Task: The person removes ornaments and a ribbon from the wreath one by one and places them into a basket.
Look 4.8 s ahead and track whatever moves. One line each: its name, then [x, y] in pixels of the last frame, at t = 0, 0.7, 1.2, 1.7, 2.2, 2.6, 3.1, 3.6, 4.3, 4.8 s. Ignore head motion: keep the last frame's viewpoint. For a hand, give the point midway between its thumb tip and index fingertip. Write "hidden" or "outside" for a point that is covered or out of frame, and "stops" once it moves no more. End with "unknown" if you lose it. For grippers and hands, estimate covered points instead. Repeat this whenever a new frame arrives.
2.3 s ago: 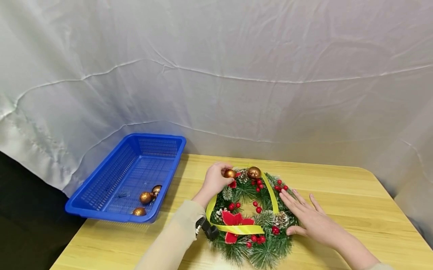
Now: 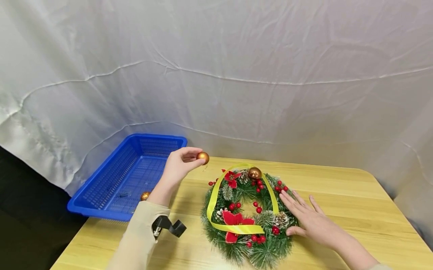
small copper ball ornament: [203, 158] [170, 161] [152, 172] [136, 176] [125, 177] [126, 181] [127, 190] [127, 193] [124, 210] [124, 210]
left hand: [205, 156] [171, 160] [154, 168] [137, 173] [126, 174] [128, 179] [128, 190] [128, 192] [131, 183] [140, 166]

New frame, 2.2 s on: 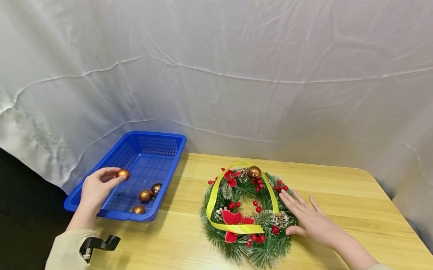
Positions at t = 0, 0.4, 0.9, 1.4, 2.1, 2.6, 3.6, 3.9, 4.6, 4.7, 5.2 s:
small copper ball ornament: [123, 175] [124, 180] [125, 189] [124, 192] [122, 209] stops
left hand: [124, 172] [126, 177] [126, 189] [126, 191] [129, 182] [139, 164] [218, 162] [234, 165] [253, 165] [254, 166] [257, 170]

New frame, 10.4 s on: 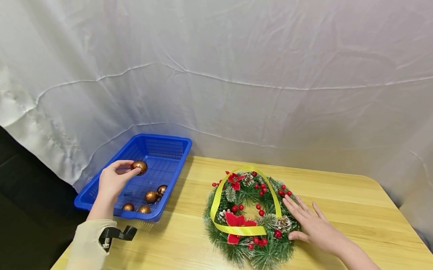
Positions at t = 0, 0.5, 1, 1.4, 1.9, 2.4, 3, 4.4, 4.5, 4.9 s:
large shiny bronze ball ornament: [139, 168] [133, 176] [134, 179] [137, 182] [138, 187] [129, 195] stops
left hand: [138, 164] [133, 173] [133, 177] [135, 181] [137, 184] [133, 173] [162, 163] [222, 185] stops

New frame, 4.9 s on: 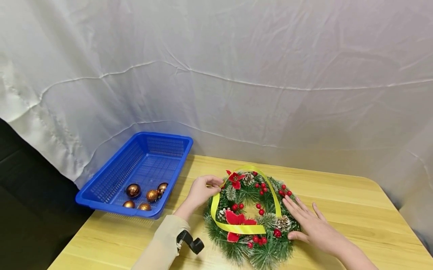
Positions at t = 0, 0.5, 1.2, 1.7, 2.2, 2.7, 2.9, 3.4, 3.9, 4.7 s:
yellow ribbon: [221, 187] [220, 185] [219, 186] [217, 187] [216, 187] [215, 189] [216, 190] [221, 193] [220, 187] [198, 166]
left hand: [223, 186] [221, 183] [221, 184] [220, 183] [219, 186] [217, 189] [218, 189] [222, 193] [221, 187] [199, 166]

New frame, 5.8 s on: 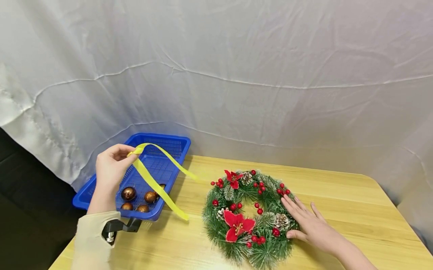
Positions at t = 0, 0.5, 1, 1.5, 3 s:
yellow ribbon: [139, 151] [113, 142] [105, 134] [133, 155] [143, 192]
left hand: [139, 152] [113, 143] [108, 135] [133, 155] [151, 176]

